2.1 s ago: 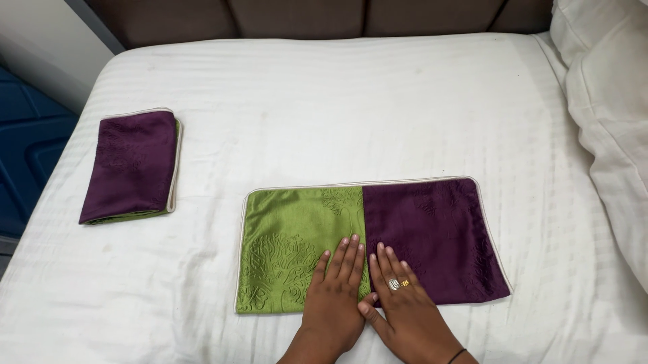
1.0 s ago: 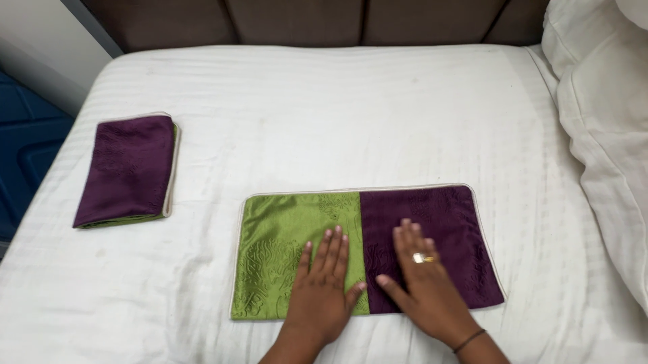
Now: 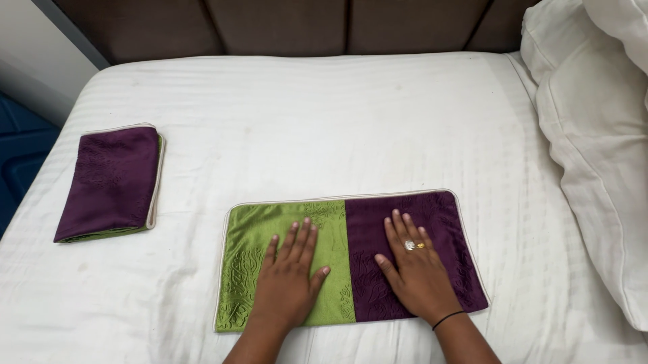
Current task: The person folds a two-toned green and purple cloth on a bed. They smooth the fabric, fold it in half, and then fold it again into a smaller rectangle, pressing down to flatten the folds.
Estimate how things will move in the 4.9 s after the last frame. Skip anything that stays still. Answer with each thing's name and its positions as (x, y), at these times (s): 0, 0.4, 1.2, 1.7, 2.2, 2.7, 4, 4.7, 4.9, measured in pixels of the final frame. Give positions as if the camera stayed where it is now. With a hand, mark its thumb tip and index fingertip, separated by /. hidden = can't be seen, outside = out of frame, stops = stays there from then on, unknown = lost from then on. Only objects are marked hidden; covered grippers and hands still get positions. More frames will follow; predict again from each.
left hand: (328, 265)/(315, 225) (314, 241)/(298, 207) (318, 240)/(301, 206) (305, 247)/(277, 211) (317, 300)/(294, 250) outside/(329, 301) (318, 350)/(264, 306) (323, 321)/(294, 271) (314, 310)/(280, 268)
right hand: (377, 255)/(387, 216) (389, 242)/(399, 207) (387, 238)/(401, 203) (395, 239)/(412, 206) (390, 295)/(406, 248) (361, 358)/(372, 296) (401, 322)/(434, 282) (407, 294)/(433, 257) (395, 293)/(417, 246)

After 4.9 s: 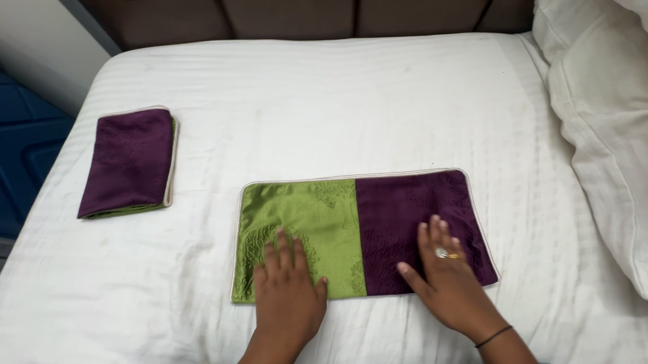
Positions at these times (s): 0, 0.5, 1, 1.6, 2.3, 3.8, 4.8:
left hand: (323, 280)/(290, 241) (319, 274)/(268, 236) (346, 289)/(316, 236) (364, 294)/(344, 238) (354, 284)/(345, 240) (349, 284)/(315, 236) (348, 281)/(312, 238)
right hand: (400, 264)/(423, 221) (413, 259)/(427, 222) (379, 270)/(396, 224) (379, 274)/(396, 225) (381, 274)/(398, 225) (390, 263)/(407, 221) (382, 263)/(400, 224)

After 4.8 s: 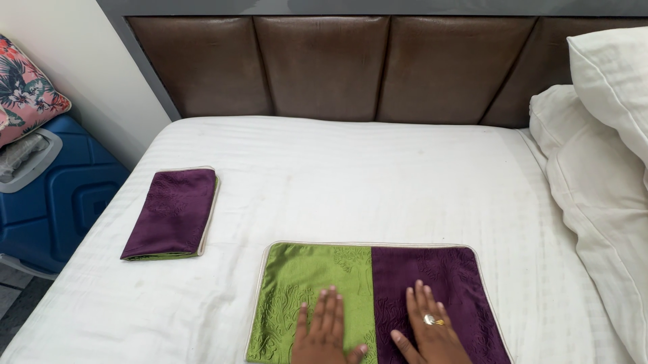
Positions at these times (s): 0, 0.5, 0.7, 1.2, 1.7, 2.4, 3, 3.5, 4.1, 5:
left hand: (365, 341)/(334, 294) (360, 341)/(334, 292) (362, 339)/(328, 290) (351, 336)/(317, 289) (366, 348)/(342, 298) (374, 359)/(342, 304) (360, 336)/(321, 294) (363, 342)/(341, 295) (370, 350)/(352, 299) (364, 353)/(336, 295)
right hand: (396, 329)/(414, 290) (403, 324)/(420, 283) (399, 329)/(421, 290) (405, 328)/(421, 289) (389, 336)/(407, 292) (382, 338)/(399, 289) (401, 328)/(426, 289) (393, 331)/(411, 288) (391, 335)/(407, 290) (397, 335)/(418, 291)

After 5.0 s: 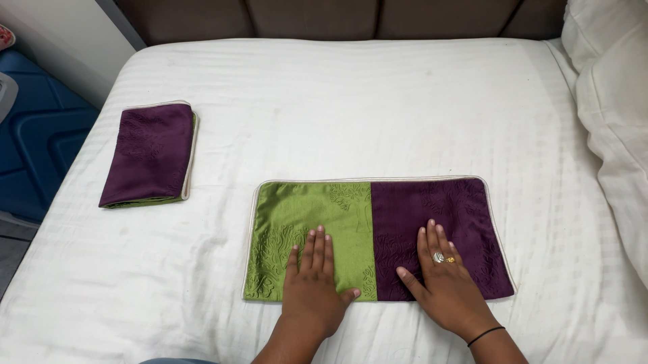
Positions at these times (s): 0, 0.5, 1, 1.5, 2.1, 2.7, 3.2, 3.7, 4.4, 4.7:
green and purple two-toned cloth: (374, 241) (374, 241) (374, 241) (374, 241) (374, 241) (374, 241) (374, 241) (374, 241) (368, 233) (385, 129)
left hand: (364, 287)/(333, 233) (370, 288)/(348, 236) (375, 285)/(351, 234) (361, 277)/(331, 231) (363, 280)/(337, 233) (362, 275)/(335, 228) (361, 268)/(335, 223) (338, 227)/(310, 187) (305, 186)/(304, 183) (287, 142)/(289, 134)
right hand: (398, 268)/(422, 225) (392, 270)/(411, 226) (390, 268)/(411, 223) (403, 261)/(424, 220) (403, 262)/(423, 222) (402, 262)/(422, 221) (392, 257)/(412, 213) (400, 223)/(417, 185) (453, 177)/(448, 171) (539, 160)/(537, 147)

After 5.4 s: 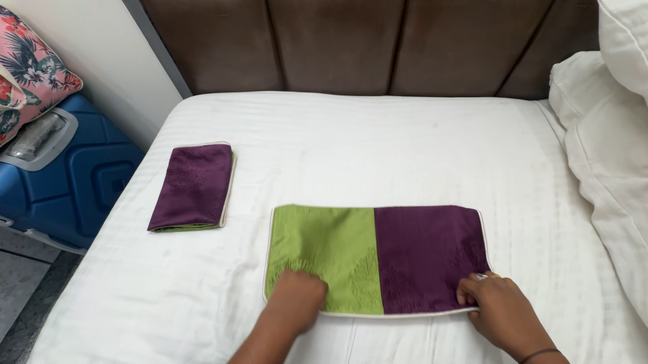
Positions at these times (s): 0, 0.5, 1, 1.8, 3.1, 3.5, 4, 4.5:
left hand: (311, 301)/(314, 303) (299, 246)/(271, 231) (291, 235)/(271, 226) (340, 254)/(316, 217) (373, 291)/(343, 252) (379, 293)/(366, 254) (373, 287)/(365, 247) (375, 272)/(345, 235)
right hand: (476, 313)/(467, 303) (476, 247)/(483, 252) (481, 254)/(490, 245) (408, 275)/(421, 233) (379, 310)/(392, 266) (379, 293)/(387, 256) (381, 290)/(390, 250) (386, 278)/(400, 244)

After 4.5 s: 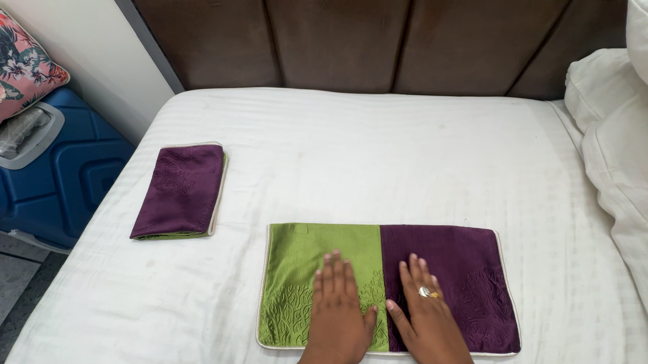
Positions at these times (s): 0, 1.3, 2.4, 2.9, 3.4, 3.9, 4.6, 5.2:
left hand: (378, 295)/(346, 253) (370, 297)/(345, 258) (379, 310)/(353, 262) (380, 306)/(365, 262) (374, 296)/(337, 252) (371, 300)/(344, 258) (377, 305)/(350, 258) (377, 307)/(353, 261)
right hand: (389, 299)/(405, 262) (393, 304)/(415, 263) (383, 313)/(405, 268) (389, 308)/(403, 264) (401, 294)/(427, 257) (400, 302)/(418, 265) (401, 302)/(418, 266) (389, 310)/(402, 267)

